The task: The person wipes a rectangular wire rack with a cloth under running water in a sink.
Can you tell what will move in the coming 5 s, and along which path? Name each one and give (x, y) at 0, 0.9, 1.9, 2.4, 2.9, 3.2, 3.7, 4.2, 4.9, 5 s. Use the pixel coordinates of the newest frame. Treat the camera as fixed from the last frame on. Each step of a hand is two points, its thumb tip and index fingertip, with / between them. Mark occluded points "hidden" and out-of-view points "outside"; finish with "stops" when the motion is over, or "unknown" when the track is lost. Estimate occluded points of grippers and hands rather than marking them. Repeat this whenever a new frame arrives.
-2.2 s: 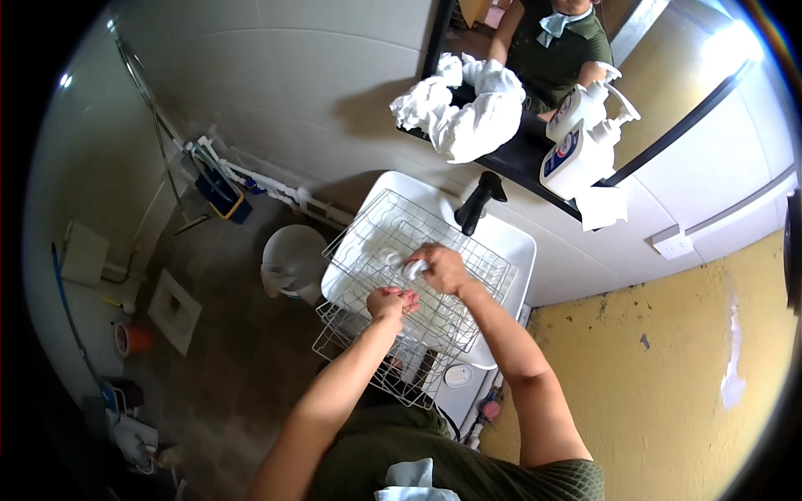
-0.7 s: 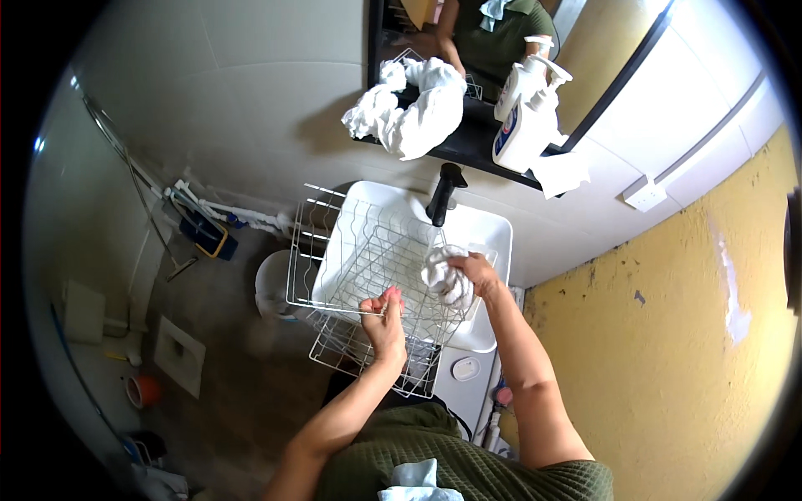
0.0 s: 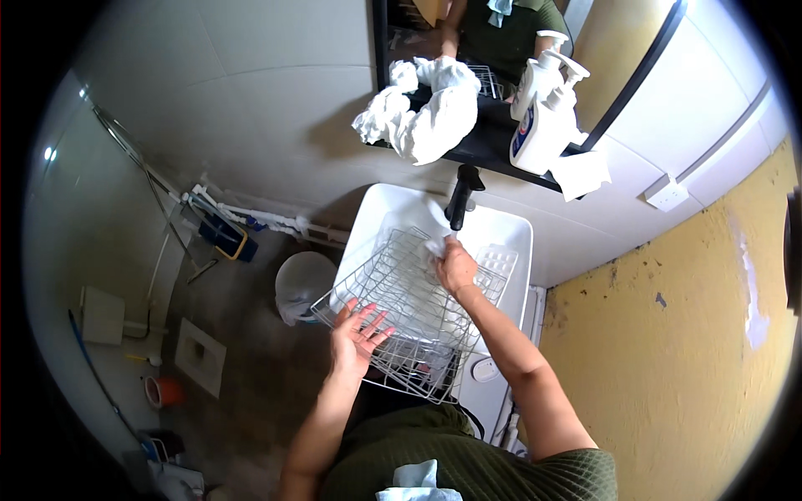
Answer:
rectangular metal wire rack: (399, 313) (394, 316) (399, 313) (394, 304) (395, 291) (392, 291) (394, 303) (380, 307) (380, 319) (384, 318)
wet white cleaning cloth: (439, 249) (419, 247) (409, 277) (452, 277) (406, 326) (411, 317) (475, 281) (490, 246) (467, 272) (459, 272)
left hand: (355, 313)/(358, 301) (351, 300)/(359, 295) (341, 298)/(350, 289) (333, 296)/(342, 281) (340, 290)/(345, 272) (332, 291)/(338, 273) (334, 288)/(351, 280) (304, 279)/(324, 273) (311, 285)/(336, 278) (316, 282)/(341, 274)
right hand: (434, 259)/(444, 242) (414, 247)/(410, 240) (415, 278)/(406, 268) (459, 288)/(455, 276) (396, 341)/(397, 324) (408, 309)/(403, 297) (484, 243)/(480, 244) (506, 234)/(506, 234) (461, 254)/(460, 239) (459, 252)/(455, 240)

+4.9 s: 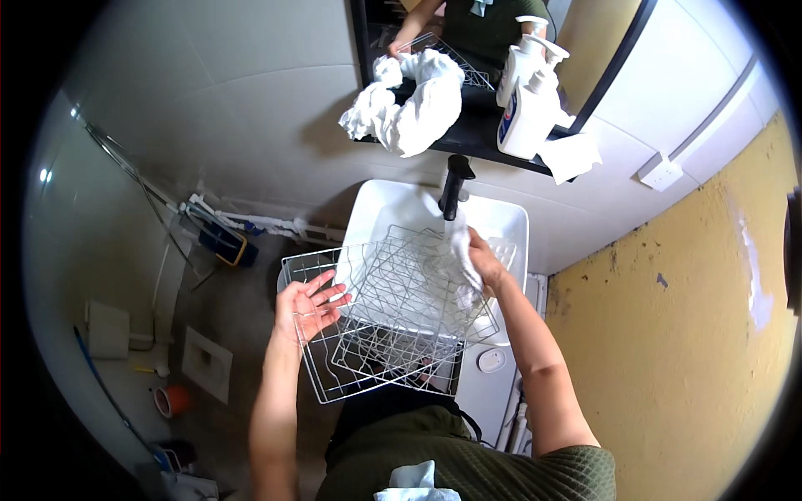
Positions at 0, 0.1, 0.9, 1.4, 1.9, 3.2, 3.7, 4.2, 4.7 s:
rectangular metal wire rack: (380, 313) (384, 313) (372, 299) (363, 296) (366, 297) (356, 275) (412, 276) (399, 299) (382, 269)
wet white cleaning cloth: (465, 263) (458, 263) (454, 270) (455, 264) (459, 255) (450, 264) (447, 260) (446, 256) (441, 246)
left hand: (309, 283)/(334, 275) (314, 280)/(338, 271) (293, 281)/(315, 264) (284, 290)/(304, 267) (293, 287)/(311, 262) (281, 299)/(283, 266) (297, 338)/(344, 284) (350, 291)/(359, 267) (349, 280)/(341, 248)
right hand: (459, 245)/(456, 230) (456, 243)/(451, 232) (447, 240)/(441, 244) (462, 225)/(454, 241) (471, 221)/(459, 231) (462, 237)/(445, 241) (442, 229)/(446, 236) (433, 219)/(434, 233) (429, 232)/(431, 240)

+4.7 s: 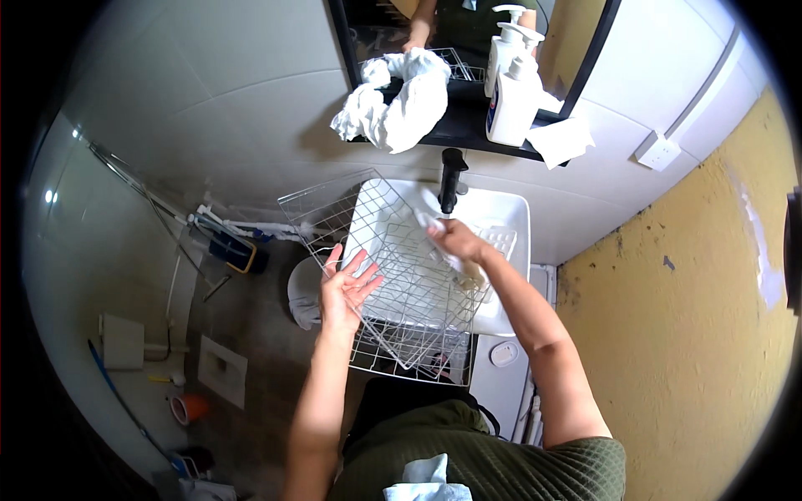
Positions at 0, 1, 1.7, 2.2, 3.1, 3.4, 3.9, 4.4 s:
rectangular metal wire rack: (382, 266) (365, 250) (377, 293) (360, 271) (371, 263) (358, 272) (377, 273) (361, 284)
wet white cleaning cloth: (441, 240) (442, 249) (454, 251) (442, 244) (426, 262) (445, 265) (420, 246) (452, 251)
left hand: (350, 277)/(342, 247) (375, 284)/(350, 259) (310, 298)/(328, 296) (303, 290)/(319, 286) (349, 298)/(346, 287) (323, 301)/(323, 291) (355, 300)/(359, 290) (317, 310)/(317, 299)
right hand: (429, 227)/(431, 236) (448, 227)/(446, 238) (448, 217)/(453, 228) (444, 222)/(445, 227) (436, 238)/(427, 253) (461, 233)/(455, 250) (414, 268)/(409, 259) (468, 248)/(464, 244)

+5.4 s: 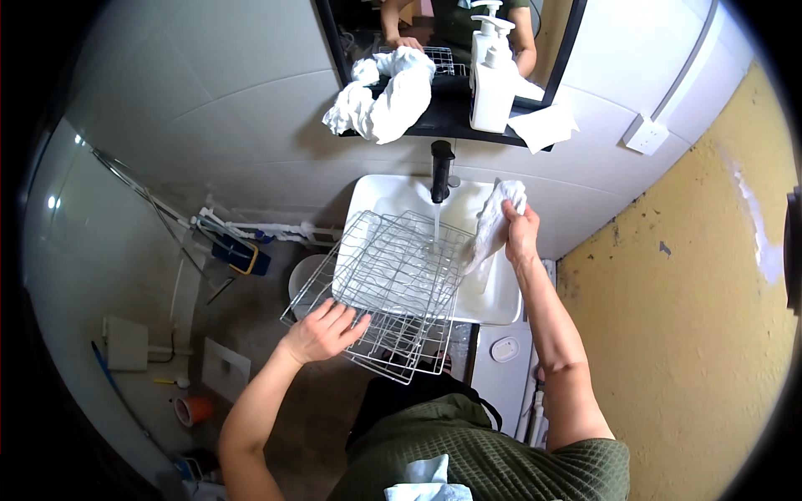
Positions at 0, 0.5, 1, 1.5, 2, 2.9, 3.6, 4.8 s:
rectangular metal wire rack: (376, 294) (389, 284) (378, 280) (384, 284) (390, 276) (395, 291) stops
wet white cleaning cloth: (494, 222) (460, 239) (429, 233) (439, 241) (435, 266) (434, 262) (460, 237) (443, 261)
left hand: (350, 329)/(367, 315) (348, 303)/(316, 270) (323, 289)/(323, 291) (329, 277)/(338, 284) (334, 269)/(341, 278) (327, 273)/(346, 277) (330, 270)/(351, 269) (322, 272)/(346, 275)
right hand: (506, 202)/(502, 197) (456, 212)/(455, 221) (422, 233)/(427, 215) (437, 240)/(433, 233) (413, 272)/(398, 265) (386, 264)/(374, 259) (448, 225)/(451, 216) (441, 252)/(429, 246)

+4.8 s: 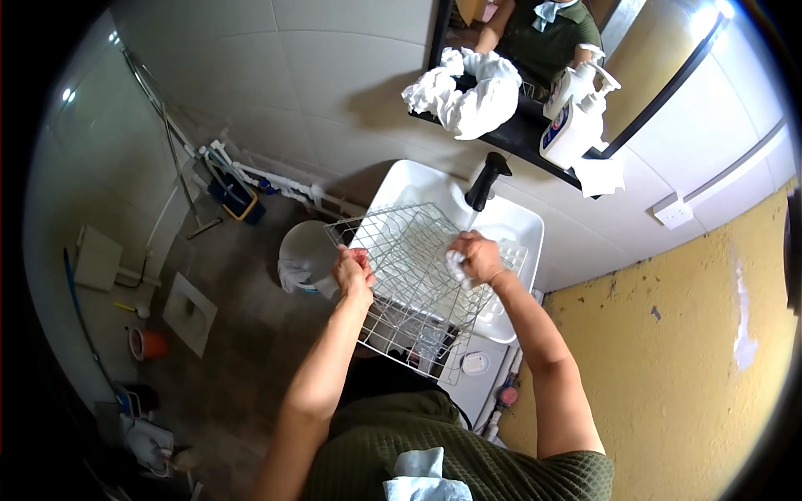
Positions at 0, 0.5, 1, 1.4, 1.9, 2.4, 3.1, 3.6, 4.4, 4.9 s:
rectangular metal wire rack: (411, 286) (408, 273) (406, 279) (409, 293) (411, 300) (411, 302) (421, 289) (413, 277) (369, 243) (375, 234)
wet white cleaning cloth: (459, 267) (438, 282) (482, 260) (428, 266) (439, 248) (413, 236) (489, 249) (477, 245) stops
left hand: (339, 245)/(363, 254) (334, 244)/(359, 253) (337, 259)/(366, 268) (346, 266)/(373, 273) (351, 275)/(380, 282) (355, 270)/(381, 281) (349, 266)/(390, 276) (346, 242)/(378, 250) (242, 246)/(268, 260) (243, 240)/(262, 258)
right hand: (462, 258)/(451, 249) (446, 295)/(428, 287) (481, 245)/(480, 233) (428, 259)/(415, 250) (438, 243)/(429, 235) (421, 233)/(410, 224) (498, 237)/(502, 227) (511, 212)/(507, 179) (468, 228)/(459, 230) (481, 230)/(471, 232)

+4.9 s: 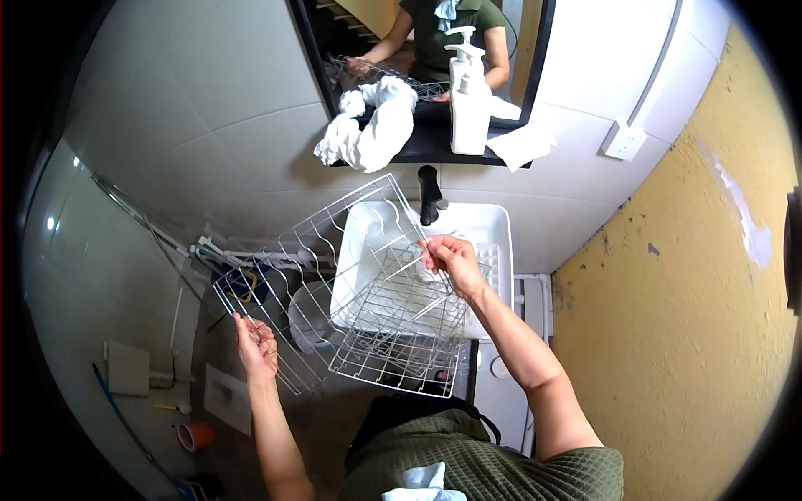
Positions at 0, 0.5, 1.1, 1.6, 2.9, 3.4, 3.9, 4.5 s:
rectangular metal wire rack: (336, 278) (340, 278) (348, 290) (362, 271) (473, 315) (463, 310) (486, 293) (497, 290)
left hand: (234, 315)/(254, 326) (227, 311)/(253, 323) (244, 297)/(271, 316) (259, 269)/(269, 272) (425, 198)/(433, 200) (426, 228)/(429, 229) (440, 237)/(439, 249) (420, 247)/(429, 250)
right hand: (431, 242)/(423, 247) (431, 225)/(428, 242) (445, 214)/(433, 210) (474, 202)/(463, 200) (580, 312)/(571, 312) (571, 304)/(562, 304) (595, 294)/(584, 293) (607, 305)/(599, 300)

